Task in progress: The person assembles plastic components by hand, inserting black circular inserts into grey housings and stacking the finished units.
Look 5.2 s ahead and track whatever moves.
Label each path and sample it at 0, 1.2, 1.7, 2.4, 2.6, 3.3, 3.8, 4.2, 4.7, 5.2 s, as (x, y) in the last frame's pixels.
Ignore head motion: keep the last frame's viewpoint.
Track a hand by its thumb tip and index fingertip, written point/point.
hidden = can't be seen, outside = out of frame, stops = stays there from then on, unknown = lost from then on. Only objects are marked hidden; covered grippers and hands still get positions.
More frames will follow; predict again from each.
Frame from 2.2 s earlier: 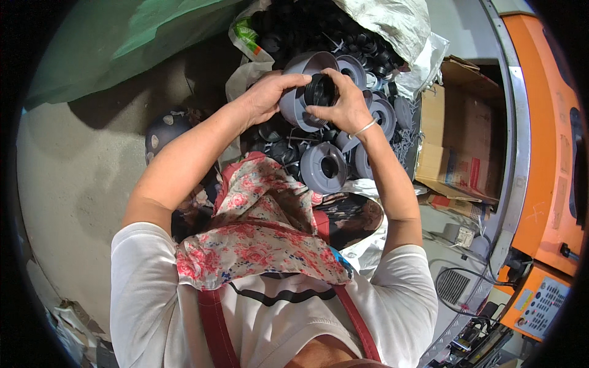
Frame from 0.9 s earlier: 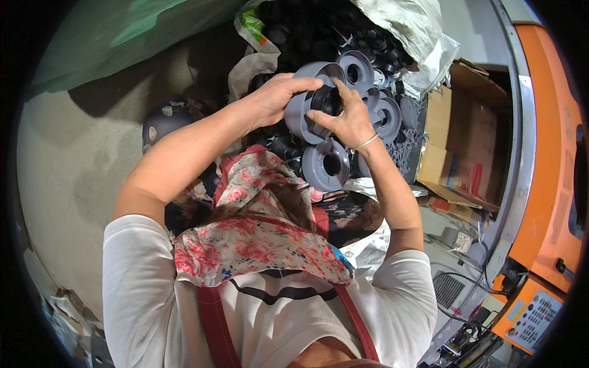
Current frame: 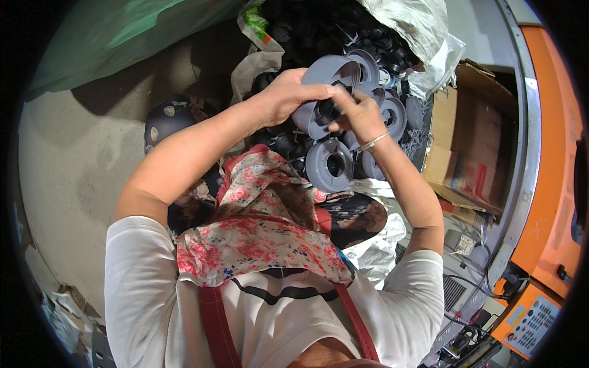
grey round housing: (326, 94) (322, 93) (297, 115) (289, 135) stops
grey round housing: (364, 69) (364, 69) (365, 67) (323, 68) (342, 95) (335, 104) (326, 122) (337, 102) (311, 127) (311, 127)
grey round housing: (375, 97) (375, 97) (375, 97) (375, 97) (375, 97) (375, 97) (375, 97) (375, 97) (362, 76) (296, 47)
black circular insert: hidden hidden hidden (312, 121) (355, 97) (342, 106) (334, 124) (341, 106) (316, 117) (316, 117)
left hand: (330, 88)/(336, 83) (330, 89)/(331, 88) (321, 112)/(308, 87) (331, 73)/(327, 82) (339, 79)/(342, 87) (340, 99)/(343, 93) (338, 109)/(336, 111) (340, 116)/(337, 98) (322, 82)/(313, 84) (311, 50)/(303, 50)
right hand: (333, 90)/(336, 101) (341, 99)/(332, 109) (330, 51)/(357, 48) (312, 150)/(317, 97) (344, 110)/(370, 82) (344, 108)/(345, 107) (338, 139)/(322, 121) (352, 95)/(333, 123) (339, 94)/(362, 77) (331, 89)/(324, 69)

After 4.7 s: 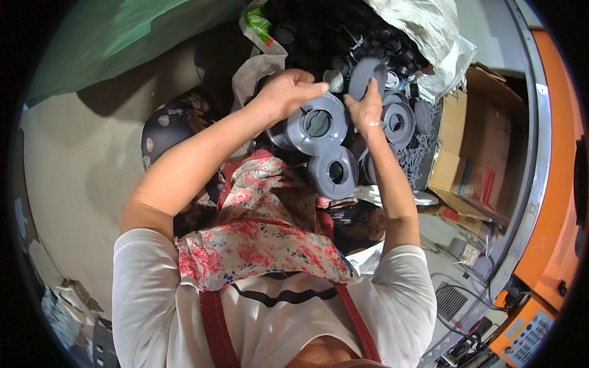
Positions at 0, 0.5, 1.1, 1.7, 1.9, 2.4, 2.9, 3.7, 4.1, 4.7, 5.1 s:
grey round housing: (366, 79) (292, 51) (343, 111) (343, 115) (343, 117) (317, 118) (311, 137) stops
grey round housing: (369, 141) (369, 141) (369, 141) (365, 136) (364, 136) (363, 134) (321, 49) (361, 86) (354, 113) (350, 119) (352, 119)
white circular insert: (333, 81) (334, 84) (349, 109) (352, 118) (354, 115) (317, 112) (317, 125) (317, 125) hidden hidden hidden
black circular insert: hidden hidden hidden hidden hidden hidden hidden (370, 80) (367, 104) (358, 112) (356, 106)
left hand: (324, 87)/(314, 88) (311, 53)/(304, 52) (343, 89)/(347, 97) (345, 108)/(351, 105) (348, 106)/(352, 108) (312, 150)/(334, 112) (330, 49)/(332, 56) (355, 71)/(359, 74) (357, 96)/(361, 96) (353, 111)/(356, 104) (358, 114)/(359, 103)
right hand: (343, 97)/(368, 79) (336, 91)/(329, 70) (352, 127)/(361, 85) (346, 134)/(358, 94) (348, 123)/(359, 98) (369, 114)/(386, 121) (362, 77)/(366, 59) (353, 101)/(387, 63) (358, 133)/(375, 86) (353, 137)/(369, 98) (370, 116)/(352, 147)

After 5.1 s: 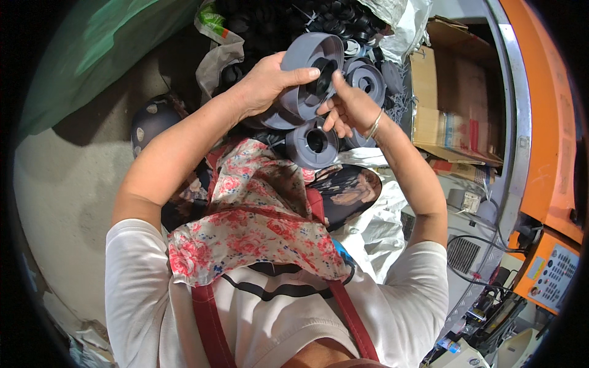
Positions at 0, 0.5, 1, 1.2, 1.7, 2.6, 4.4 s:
grey round housing: (311, 75) (287, 77) (282, 92) stops
grey round housing: (312, 144) (312, 143) (367, 78) (323, 9) (327, 36) (320, 50) (303, 80)
black circular insert: (321, 78) (288, 72) (281, 79) (278, 82) hidden hidden hidden
black circular insert: hidden hidden hidden hidden (341, 41) (331, 64) (306, 73)
left hand: (318, 73)/(318, 66) (287, 122)/(305, 82) (339, 80)/(362, 57) (292, 11)/(290, 9) (313, 23)/(322, 30) (323, 76)/(320, 49) outside
right hand: (332, 76)/(323, 111) (313, 147)/(328, 122) (371, 52)/(365, 58) (309, 95)/(318, 74) (360, 33)/(363, 31) (338, 52)/(327, 74) (340, 13)/(350, 8)

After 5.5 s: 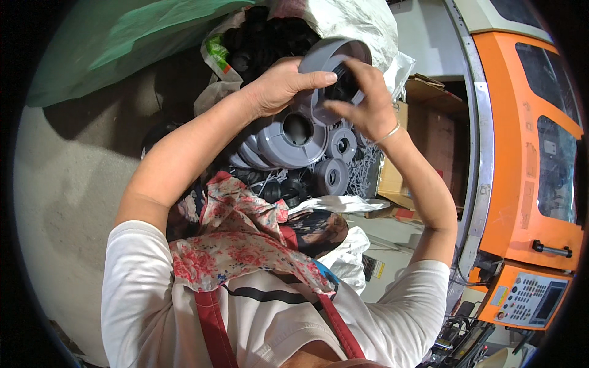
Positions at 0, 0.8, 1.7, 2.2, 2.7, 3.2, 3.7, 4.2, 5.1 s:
grey round housing: (237, 156) (237, 156) (264, 142) hidden hidden hidden hidden hidden hidden
grey round housing: (252, 150) (252, 150) (280, 142) (562, 118) hidden hidden hidden hidden hidden
grey round housing: (263, 145) (263, 145) (295, 142) (551, 154) hidden hidden hidden hidden hidden
grey round housing: (269, 141) (269, 141) (310, 136) (524, 163) hidden hidden hidden hidden hidden
grey round housing: (293, 134) hidden (327, 148) (519, 218) hidden hidden hidden hidden hidden
grey round housing: (333, 79) (291, 133) (346, 148) (505, 262) hidden hidden hidden hidden hidden
grey round housing: hidden (355, 72) (372, 111) (372, 111) (372, 111) (372, 111) (354, 102) (308, 98) (310, 107)
grey round housing: hidden hidden hidden (341, 126) (341, 126) (341, 126) (341, 126) (289, 162) (246, 176)
black circular insert: (341, 85) (295, 130) hidden hidden hidden hidden hidden hidden hidden
left hand: (331, 74)/(340, 73) (299, 87)/(291, 49) (273, 125)/(258, 125) unknown
right hand: (340, 92)/(349, 64) (350, 89)/(359, 73) (346, 151)/(352, 135) (467, 166)/(474, 138) (345, 99)/(354, 79) (363, 132)/(368, 132) (338, 126)/(343, 118) (302, 141)/(300, 127) (304, 123)/(318, 89)

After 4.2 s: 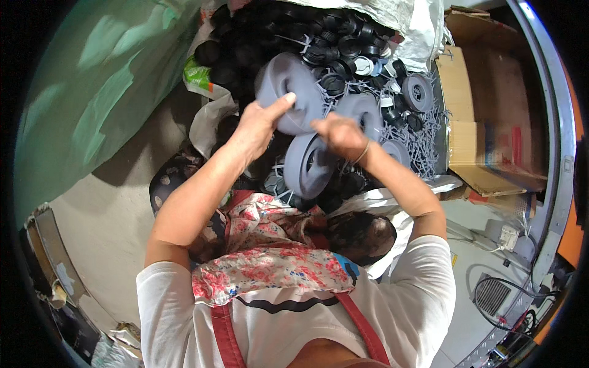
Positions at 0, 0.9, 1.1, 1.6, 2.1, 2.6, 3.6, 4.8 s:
grey round housing: (360, 115) (360, 115) (360, 115) (360, 115) (360, 115) (360, 115) hidden (266, 89)
grey round housing: (290, 92) (273, 112) (272, 132) (255, 128) (242, 119) stops
grey round housing: (309, 166) (259, 194) (259, 194) (259, 194) (272, 189) (235, 110) (261, 126) (246, 143)
black circular insert: hidden (301, 102) (300, 126) (300, 110) (247, 116) hidden hidden hidden
black circular insert: hidden hidden hidden hidden hidden (310, 64) (300, 105) hidden
left hand: (290, 100)/(286, 96) (274, 103)/(286, 98) (276, 114)/(290, 110) (275, 132)/(286, 110) (271, 150)/(261, 119) (256, 92)/(268, 96) (276, 115)/(285, 96) (248, 84)/(252, 78)
right hand: (324, 134)/(315, 120) (301, 121)/(302, 73) (311, 144)/(293, 99) (291, 131)/(307, 99) (289, 180)/(297, 160) (304, 83)/(317, 52) (306, 98)/(314, 129) (318, 61)/(326, 44)

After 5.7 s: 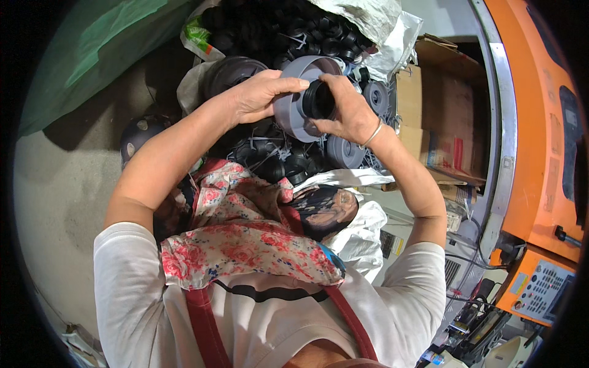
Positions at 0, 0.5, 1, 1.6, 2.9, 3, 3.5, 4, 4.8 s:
grey round housing: (308, 97) (306, 94) (308, 100) (311, 91) (259, 80) (262, 90) hidden hidden hidden
grey round housing: (345, 150) (345, 150) (345, 150) (345, 150) (346, 146) (347, 148) (297, 70) (266, 34) (306, 91)
grey round housing: hidden hidden hidden hidden hidden hidden (339, 115) (337, 123) (331, 143)
left hand: (306, 82)/(312, 87) (308, 99)/(310, 92) (310, 100)/(314, 93) (314, 121)/(311, 97) (269, 107)/(276, 73) (281, 102)/(285, 72) (313, 70)/(308, 75) (290, 34)/(283, 35) (306, 75)/(312, 80)
right hand: (316, 120)/(326, 75) (308, 109)/(321, 91) (311, 111)/(324, 96) (312, 108)/(313, 102) (330, 144)/(351, 140) (328, 147)/(347, 145) (318, 128)/(333, 122) (292, 95)/(294, 87) (313, 117)/(319, 73)

